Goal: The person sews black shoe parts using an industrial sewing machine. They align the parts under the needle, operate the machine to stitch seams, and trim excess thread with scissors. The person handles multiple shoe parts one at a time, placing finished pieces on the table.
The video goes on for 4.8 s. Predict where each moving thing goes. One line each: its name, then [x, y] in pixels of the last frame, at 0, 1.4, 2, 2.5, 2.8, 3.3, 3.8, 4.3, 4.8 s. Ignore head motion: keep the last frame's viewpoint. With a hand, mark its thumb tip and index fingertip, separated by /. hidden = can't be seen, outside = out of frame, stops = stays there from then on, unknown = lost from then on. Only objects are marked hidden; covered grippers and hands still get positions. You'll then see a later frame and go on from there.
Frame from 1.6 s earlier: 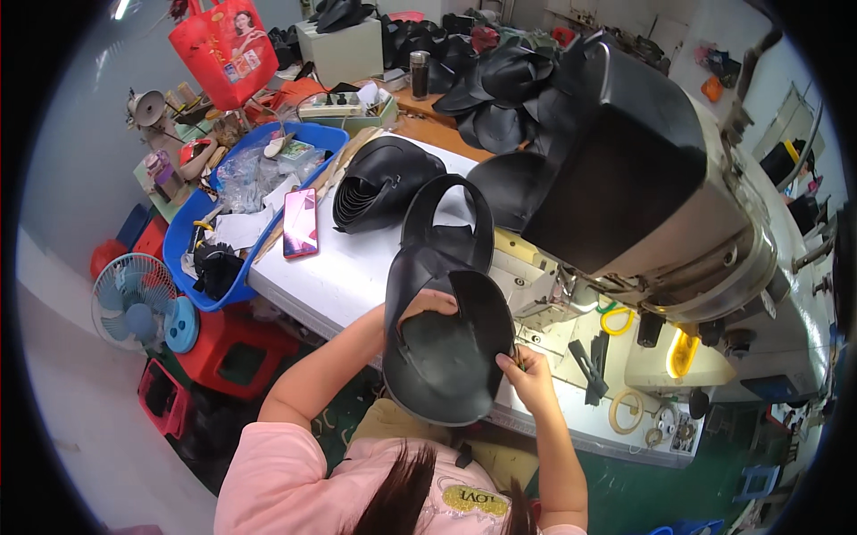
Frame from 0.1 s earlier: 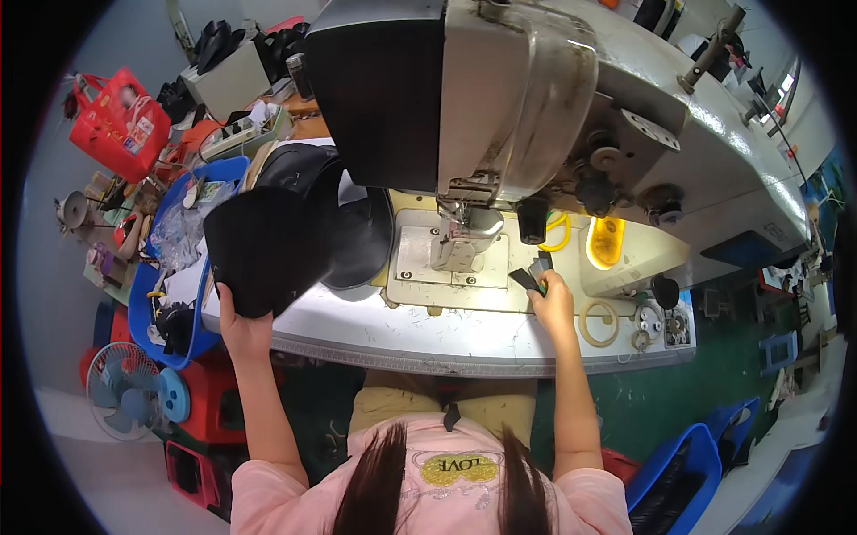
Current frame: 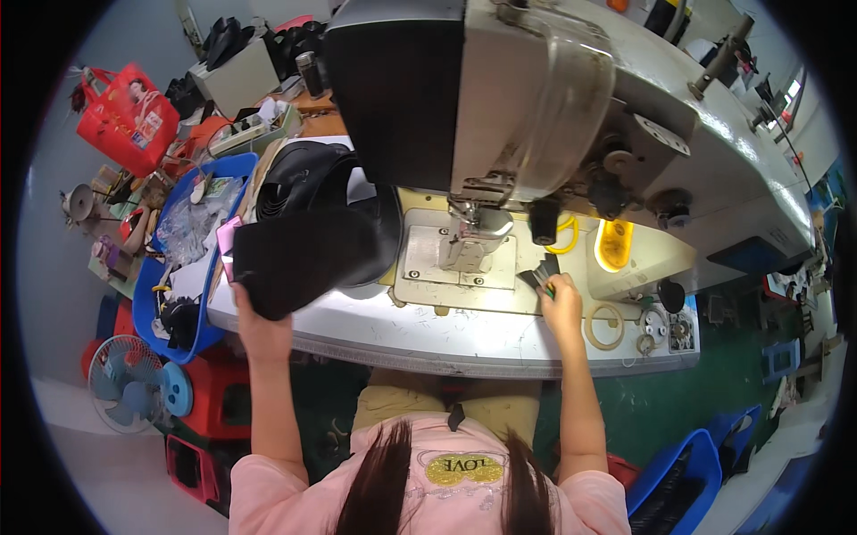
black leather shoe upper: [303, 258] [417, 290] [432, 290] [437, 281] [455, 286] [445, 285] [441, 281] [443, 265] [446, 264]
black leather strap: [532, 281] [419, 336] [399, 334] [397, 293] [422, 299] [422, 233] [415, 231] [409, 217] [412, 219]
thread snips: [548, 288] [530, 341] [500, 277] [513, 260] [527, 271] [529, 258] [531, 258] [637, 296] [653, 312]
left hand: [255, 293]/[256, 262] [446, 319]/[449, 310] [445, 307]/[445, 300] [441, 283]/[435, 277] [454, 277]/[455, 272] [469, 224]/[474, 202] [466, 216]/[477, 193] [466, 197]/[474, 172] [470, 200]/[477, 178]
right hand: [547, 292]/[551, 285] [489, 324]/[499, 319] [460, 309]/[461, 282] [466, 279]/[470, 262] [490, 276]/[490, 264] [496, 247]/[497, 240] [499, 248]/[507, 243] [658, 289]/[651, 292] [775, 273]/[773, 271]

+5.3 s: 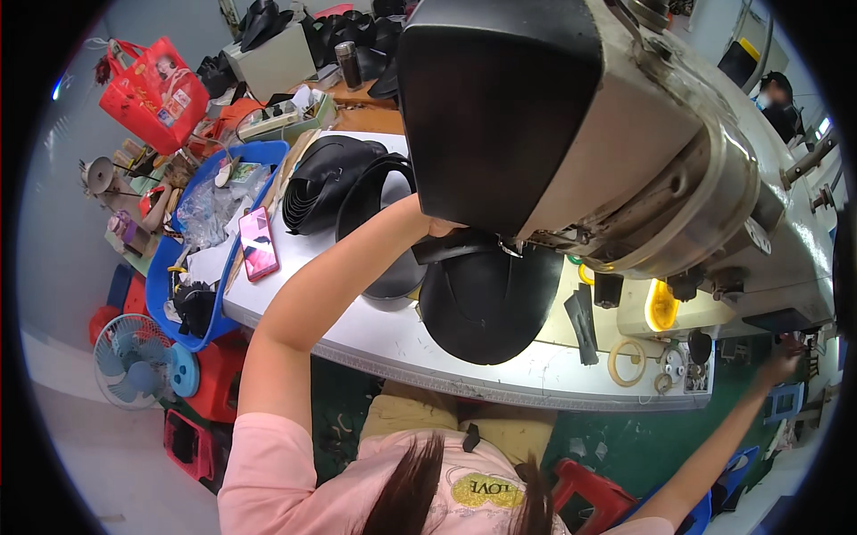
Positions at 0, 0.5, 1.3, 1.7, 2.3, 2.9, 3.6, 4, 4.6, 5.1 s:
black leather shoe upper: [487, 296] [488, 298] [489, 310] [496, 303] [448, 320] [441, 313] [421, 315] [417, 304] [429, 304] [462, 319]
black leather strap: [458, 246] [457, 247] [458, 264] [461, 258] [451, 310] [440, 365] [427, 369] [423, 357] [430, 356] [441, 367]
thread snips: [688, 372] [697, 384] [780, 375] [808, 369] [506, 363] [601, 360] [559, 319] [513, 359] [513, 357] [537, 341]
left hand: [519, 215]/[526, 194] [516, 222]/[522, 203] [510, 255]/[518, 240] [503, 236]/[517, 213] [450, 364]/[441, 355] [411, 329]/[424, 310] [403, 355]/[430, 347] [393, 342]/[418, 325] [394, 339]/[425, 323] [420, 338]/[454, 335]
right hand: [794, 343]/[796, 333] [702, 362]/[700, 348] [825, 314]/[824, 314] [810, 352]/[814, 347] [505, 370]/[505, 360] [573, 359]/[577, 330] [519, 316]/[524, 307] [477, 354]/[480, 358] [474, 357]/[487, 357] [487, 371]/[489, 318]

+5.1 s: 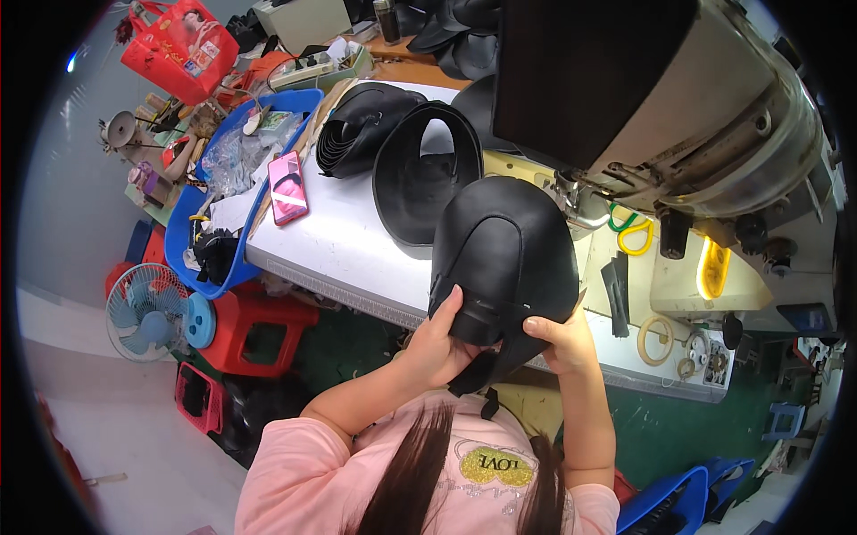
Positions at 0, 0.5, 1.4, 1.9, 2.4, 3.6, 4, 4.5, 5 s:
black leather shoe upper: [503, 270] [525, 280] [523, 278] [547, 250] [556, 256] [564, 247] stops
black leather strap: [475, 321] [518, 310] [519, 313] hidden hidden hidden hidden hidden hidden
thread snips: [580, 300] [584, 298] [585, 292] [607, 260] [620, 264] hidden hidden [722, 365] [768, 376]
left hand: [457, 287]/[491, 288] [494, 336]/[514, 324] [497, 330]/[514, 318] [525, 245]/[543, 237] [536, 222]/[554, 214] [535, 200]/[541, 196] [536, 200]/[545, 197] [535, 206]/[544, 201] [540, 219]/[559, 212]
right hand: [527, 326]/[531, 272] [531, 321]/[536, 278] [533, 318]/[537, 276] [573, 260]/[581, 241] [590, 258]/[599, 266] unknown

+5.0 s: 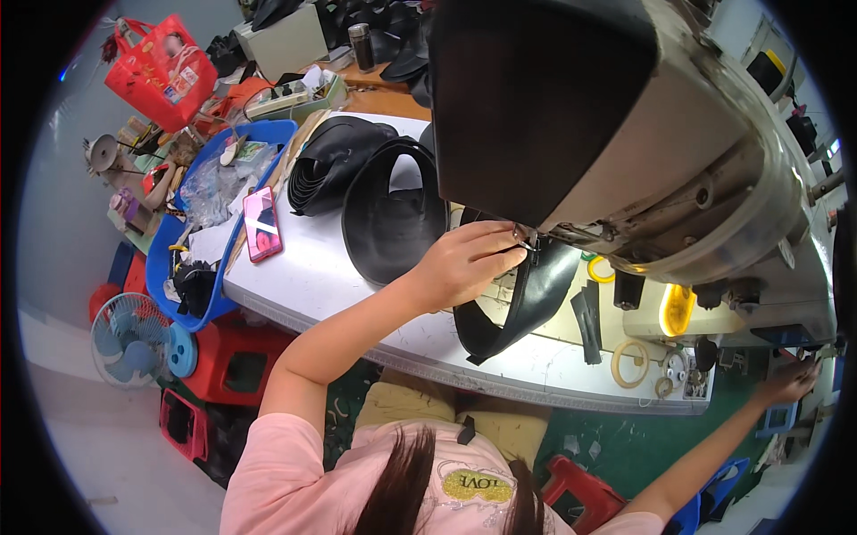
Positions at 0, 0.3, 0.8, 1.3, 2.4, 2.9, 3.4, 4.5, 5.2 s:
black leather shoe upper: [528, 290] [524, 292] [526, 286] [421, 312] [415, 326] [414, 327] [408, 332] [391, 229] [391, 229]
thread snips: [747, 392] [772, 394] [805, 395] [559, 344] [457, 307] [463, 313] [460, 315] [470, 280] [509, 351]
left hand: [506, 259]/[523, 252] [502, 257]/[516, 249] [502, 249]/[515, 244] [424, 287]/[433, 271] [422, 307]/[426, 290] [418, 294]/[426, 293] [423, 308]/[422, 294] [254, 286]/[276, 272] unknown
right hand: [805, 357]/[809, 351] [826, 338]/[826, 335] [811, 369]/[814, 366] [543, 344]/[558, 327] [461, 316]/[470, 306] [466, 317]/[474, 310] [461, 321]/[471, 313] [460, 284]/[460, 280] [506, 349]/[501, 338]

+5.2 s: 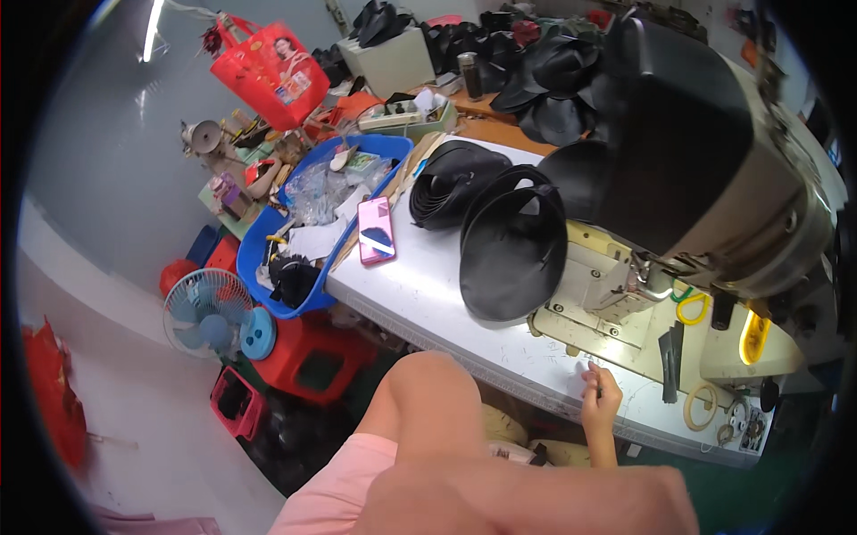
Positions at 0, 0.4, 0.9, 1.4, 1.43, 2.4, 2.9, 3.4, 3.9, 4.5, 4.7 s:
black leather shoe upper: [513, 250] [514, 252] [534, 320] [534, 357] [535, 354] [510, 241] stops
black leather shoe upper: hidden hidden hidden hidden hidden [461, 167] [409, 161] [475, 274] [551, 334] [557, 338] [557, 339]
black leather strap: hidden hidden hidden hidden hidden [672, 362] [672, 362] [666, 364] [672, 422] [562, 383] [563, 385]
thread snips: [595, 381] [595, 388] [537, 350] [540, 349] [540, 351] [647, 425] hidden [662, 404] [729, 452] [611, 376] [609, 374]
left hand: outside [494, 221]/[485, 194] [494, 287]/[487, 292] [498, 320]/[501, 317] [496, 320]/[500, 316] [416, 169]/[421, 172] [367, 179]/[372, 179] [397, 285]/[416, 268] [544, 346]/[553, 349] [572, 368]/[555, 387] [574, 369]/[566, 385]
right hand: [592, 379]/[589, 368] [586, 384]/[582, 373] [535, 362]/[545, 346] [540, 355]/[551, 350] [540, 357]/[552, 353] [645, 417]/[643, 409] outside [662, 403]/[671, 398] [710, 423]/[710, 422] [592, 369]/[596, 371] [592, 367]/[598, 371]

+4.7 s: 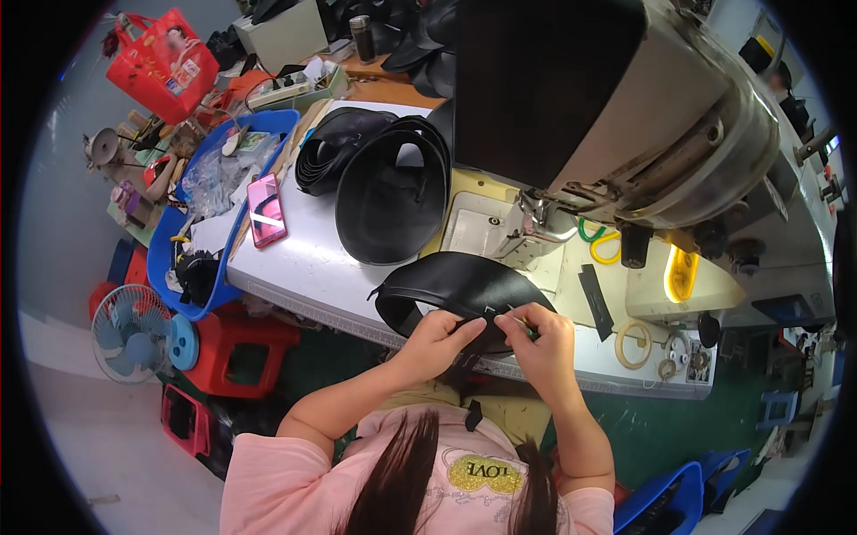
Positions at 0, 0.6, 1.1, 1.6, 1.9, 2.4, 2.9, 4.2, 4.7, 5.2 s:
black leather shoe upper: [462, 294] [459, 291] [477, 292] [480, 270] [501, 265] [502, 291] [498, 283] [505, 267] stops
black leather strap: [475, 341] [475, 338] [464, 326] [461, 295] [458, 299] [475, 236] [476, 225] [472, 213] stops
thread snips: [524, 325] [540, 329] [550, 288] [549, 280] [563, 265] [586, 268] [584, 268] hidden hidden [701, 368]
left hand: [483, 324]/[478, 341] [489, 334]/[491, 324] [487, 320]/[491, 305] [481, 298]/[482, 282] [496, 279]/[494, 268] [527, 228]/[536, 201] [534, 211]/[544, 187] [533, 199]/[543, 177] stops
right hand: [502, 320]/[510, 323] [513, 321]/[532, 322] [507, 321]/[507, 295] [500, 296]/[502, 276] [520, 288]/[526, 264] [551, 257]/[550, 247] [550, 257]/[556, 247] [831, 315]/[829, 313] [827, 329]/[826, 325] [708, 353]/[710, 337]

